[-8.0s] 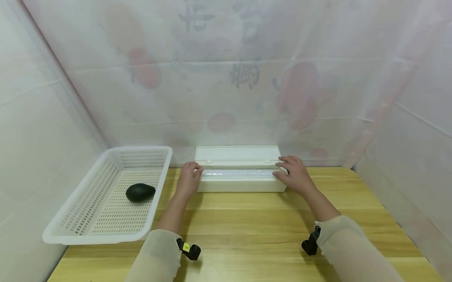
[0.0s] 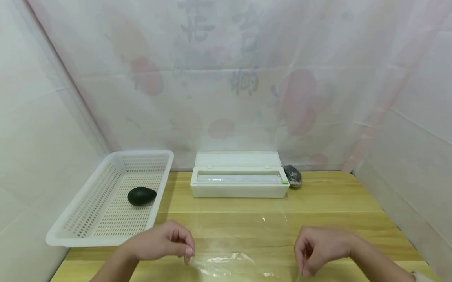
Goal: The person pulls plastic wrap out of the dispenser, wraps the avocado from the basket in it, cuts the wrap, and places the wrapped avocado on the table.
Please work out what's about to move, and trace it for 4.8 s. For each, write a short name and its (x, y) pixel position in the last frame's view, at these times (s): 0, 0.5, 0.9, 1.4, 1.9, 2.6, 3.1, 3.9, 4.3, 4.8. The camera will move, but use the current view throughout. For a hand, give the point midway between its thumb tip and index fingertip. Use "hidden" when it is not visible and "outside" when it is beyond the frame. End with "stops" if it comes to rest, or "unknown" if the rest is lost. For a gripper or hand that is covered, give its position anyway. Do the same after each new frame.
clear plastic wrap sheet: (242, 233) (239, 237) stops
left hand: (196, 257) (199, 280) (196, 275) outside outside (215, 202) (213, 219) (205, 245) (169, 204) (154, 192)
right hand: (314, 276) outside outside (275, 213) (274, 209) (284, 274) (288, 274) (297, 281) stops

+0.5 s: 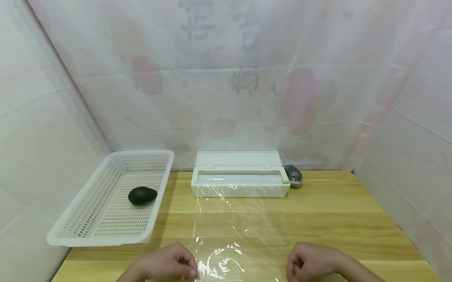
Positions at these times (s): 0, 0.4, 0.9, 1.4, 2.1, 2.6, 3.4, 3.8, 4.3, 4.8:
left hand: (200, 280) (197, 274) outside outside (216, 201) (213, 219) (206, 245) (170, 203) (155, 192) (147, 201)
right hand: outside outside (276, 212) (275, 209) (285, 274) (289, 273) (298, 281) stops

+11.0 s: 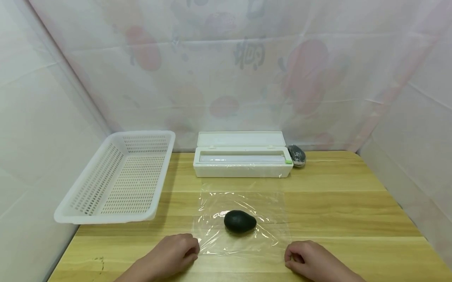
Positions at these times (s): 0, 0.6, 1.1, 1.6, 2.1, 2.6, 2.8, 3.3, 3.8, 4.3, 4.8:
clear plastic wrap sheet: (242, 215) (242, 212) (242, 208) (241, 206) (241, 206) (241, 204) (241, 203) stops
left hand: (202, 260) (203, 245) (202, 236) (203, 233) (205, 232) (207, 224) (217, 223) (245, 222) (245, 215) (245, 212) (245, 211)
right hand: (293, 266) (297, 255) (298, 245) (294, 225) (250, 227) (248, 221) (248, 218) (248, 213) (254, 209) (261, 211) (259, 203)

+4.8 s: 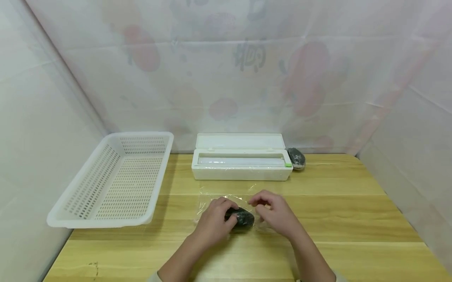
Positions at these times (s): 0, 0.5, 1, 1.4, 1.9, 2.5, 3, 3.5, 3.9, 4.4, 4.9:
dark green avocado: (240, 219) (239, 219) (239, 217) (237, 216) (238, 216) (238, 213) (237, 211) (239, 210) (238, 207) stops
clear plastic wrap sheet: (240, 203) (240, 202) (240, 201) (239, 200) (241, 198) (240, 196) (240, 195) (240, 193) stops
left hand: (244, 214) (244, 213) (245, 211) (238, 200) (241, 209) (241, 204) (239, 199) (247, 210) (246, 207) (244, 204) (244, 200)
right hand: (258, 207) (256, 207) (252, 206) (242, 214) (241, 210) (244, 209) (244, 208) (249, 203) (248, 200) (259, 199) (246, 204)

